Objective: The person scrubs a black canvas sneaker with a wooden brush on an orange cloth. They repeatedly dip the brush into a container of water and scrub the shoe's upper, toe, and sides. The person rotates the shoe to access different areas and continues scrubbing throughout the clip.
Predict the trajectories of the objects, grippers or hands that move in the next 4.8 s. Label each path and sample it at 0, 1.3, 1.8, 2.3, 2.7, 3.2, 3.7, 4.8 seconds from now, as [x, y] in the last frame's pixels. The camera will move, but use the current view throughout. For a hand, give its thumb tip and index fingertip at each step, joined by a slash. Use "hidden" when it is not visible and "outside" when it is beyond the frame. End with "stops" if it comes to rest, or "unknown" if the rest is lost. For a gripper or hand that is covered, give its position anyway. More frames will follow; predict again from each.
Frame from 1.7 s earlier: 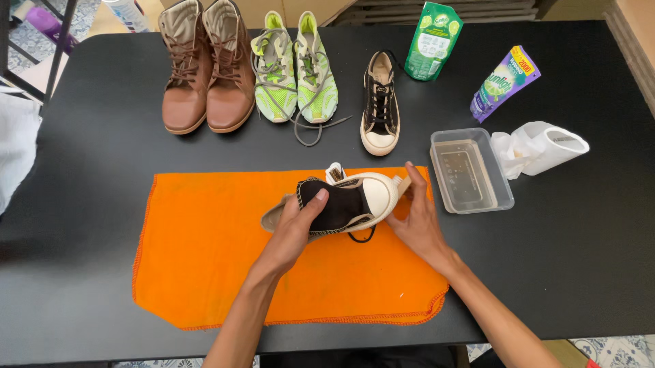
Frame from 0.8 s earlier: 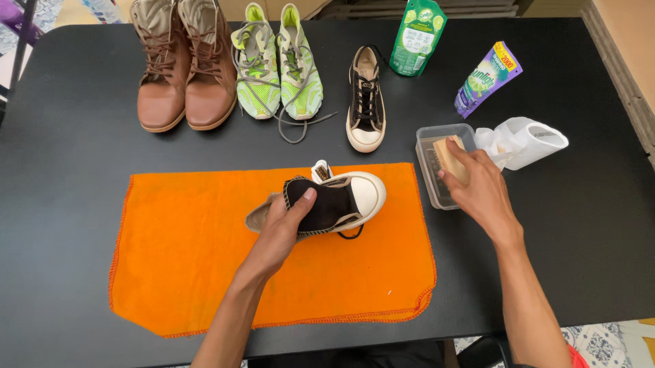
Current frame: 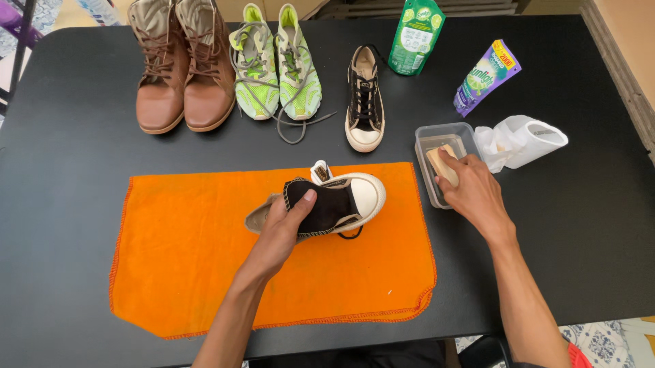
black canvas sneaker without laces: [321, 206] [321, 207] [324, 223] [324, 223] [321, 221] [335, 229] [337, 262] [317, 273]
left hand: [306, 197]/[319, 197] [303, 197]/[310, 202] [323, 209]/[330, 222] [315, 207]/[315, 231] [318, 219]/[310, 235] [312, 254]/[299, 255] [308, 283]/[291, 278] [332, 269]/[317, 277]
right hand: [440, 180]/[441, 154] [447, 174]/[449, 147] [444, 174]/[447, 149] [442, 175]/[447, 147] [447, 172]/[452, 145] [448, 176]/[452, 145] [455, 180]/[458, 147] [464, 186]/[453, 153]

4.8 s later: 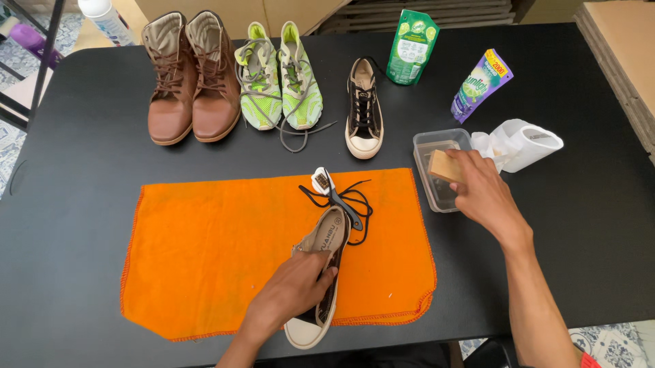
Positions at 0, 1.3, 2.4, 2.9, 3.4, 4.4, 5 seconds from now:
black canvas sneaker without laces: [318, 274] [335, 256] [339, 249] [330, 257] [338, 253] [335, 262] [343, 259]
wooden scrub brush: [445, 167] [357, 235] [397, 203] [360, 243] [354, 259] [366, 240] [396, 221]
left hand: [332, 270]/[318, 278] [335, 226]/[353, 222] [329, 215]/[351, 234] [327, 219]/[347, 245] [330, 219]/[355, 240] [334, 231]/[347, 257] [337, 233]/[357, 254]
right hand: [459, 188]/[448, 157] [349, 285]/[336, 226] [380, 222]/[392, 177] [338, 275]/[340, 226] [332, 297]/[330, 248] [348, 272]/[357, 222] [386, 254]/[396, 202]

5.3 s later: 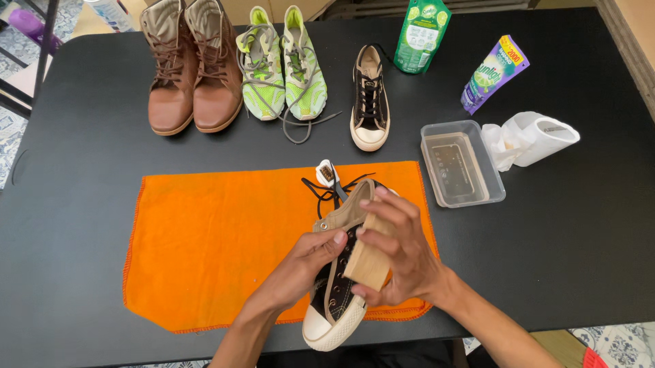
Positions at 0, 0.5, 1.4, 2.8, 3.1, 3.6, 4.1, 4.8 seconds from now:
wooden scrub brush: [370, 252] [369, 259] [390, 235] [359, 270] [394, 231] [382, 259] [352, 283] [369, 263]
left hand: [347, 233]/[356, 255] [345, 233]/[361, 251] [347, 234]/[354, 254] [338, 230]/[354, 241] [340, 231]/[349, 257] [337, 233]/[337, 261] [337, 234]/[360, 243] [335, 228]/[361, 232]
right hand: [353, 290]/[361, 235] [348, 297]/[362, 246] [379, 280]/[388, 220] [338, 308]/[349, 252] [374, 267]/[396, 213] [361, 299]/[385, 242] [336, 325]/[339, 275] [347, 301]/[365, 248]

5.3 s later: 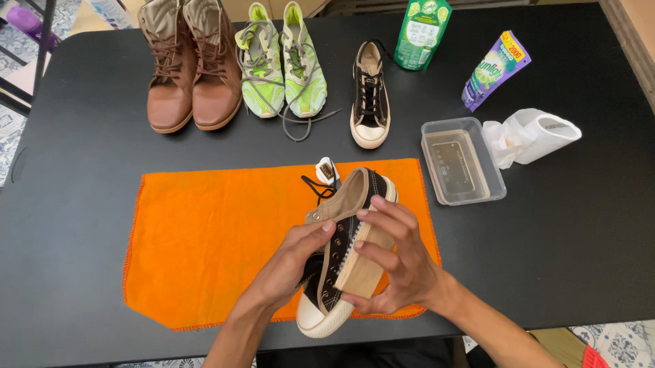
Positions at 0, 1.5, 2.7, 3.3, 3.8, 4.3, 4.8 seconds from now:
black canvas sneaker without laces: [343, 251] [349, 260] [342, 260] [340, 259] [338, 261] stops
wooden scrub brush: [363, 260] [347, 290] [366, 256] [348, 288] [394, 221] [380, 233] [395, 210]
left hand: [335, 224]/[364, 221] [334, 233]/[351, 232] [330, 227]/[333, 235] [328, 227]/[337, 243] [335, 232]/[335, 257] [336, 233]/[327, 259] [336, 231]/[364, 219]
right hand: [340, 297]/[360, 248] [329, 337]/[333, 287] [348, 298]/[356, 241] [331, 334]/[339, 281] [375, 263]/[398, 207] [356, 269]/[377, 223] [368, 236]/[393, 196]

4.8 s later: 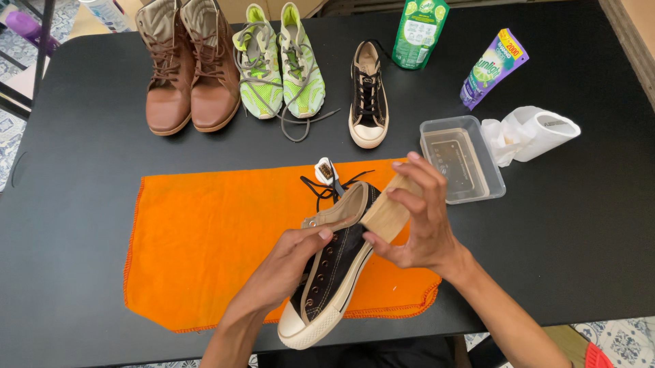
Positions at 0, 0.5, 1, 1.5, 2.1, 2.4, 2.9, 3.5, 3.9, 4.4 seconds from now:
wooden scrub brush: [392, 210] [400, 208] [372, 230] [402, 197] [381, 225] [384, 225] [380, 221] [362, 256] [354, 277] [343, 294]
right hand: [365, 236]/[390, 195] [374, 234]/[402, 192] [348, 261]/[370, 218] [381, 218]/[397, 169] [360, 267]/[378, 206] [360, 266]/[382, 208] [359, 259]/[381, 204] [346, 300]/[360, 239] [335, 320]/[351, 263] [327, 343]/[330, 287]

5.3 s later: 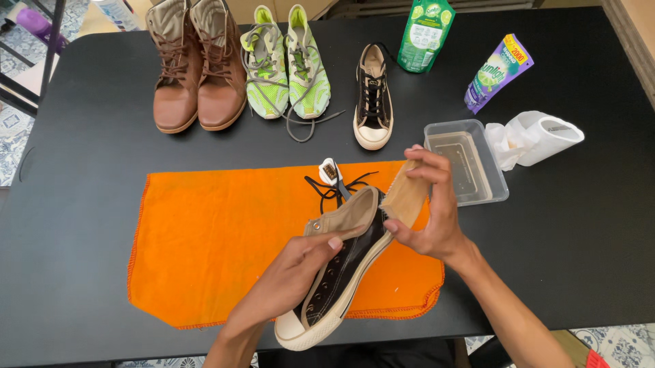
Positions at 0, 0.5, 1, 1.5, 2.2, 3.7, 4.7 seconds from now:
black canvas sneaker without laces: [335, 267] [329, 267] [334, 262] [337, 257] [337, 253] [340, 257] [333, 257]
wooden scrub brush: [406, 194] [388, 225] [388, 220] [411, 211] [418, 195] [365, 270] [367, 245]
left hand: [341, 237]/[370, 229] [335, 234]/[365, 233] [337, 228]/[332, 259] [334, 225]/[348, 248] [326, 221]/[330, 249] [335, 226]/[357, 239] [337, 225]/[341, 252]
right hand: [387, 220]/[410, 174] [365, 259]/[389, 207] [358, 248]/[390, 202] [377, 237]/[417, 194] [433, 208]/[421, 174] [349, 319]/[362, 249] [341, 282]/[368, 226]

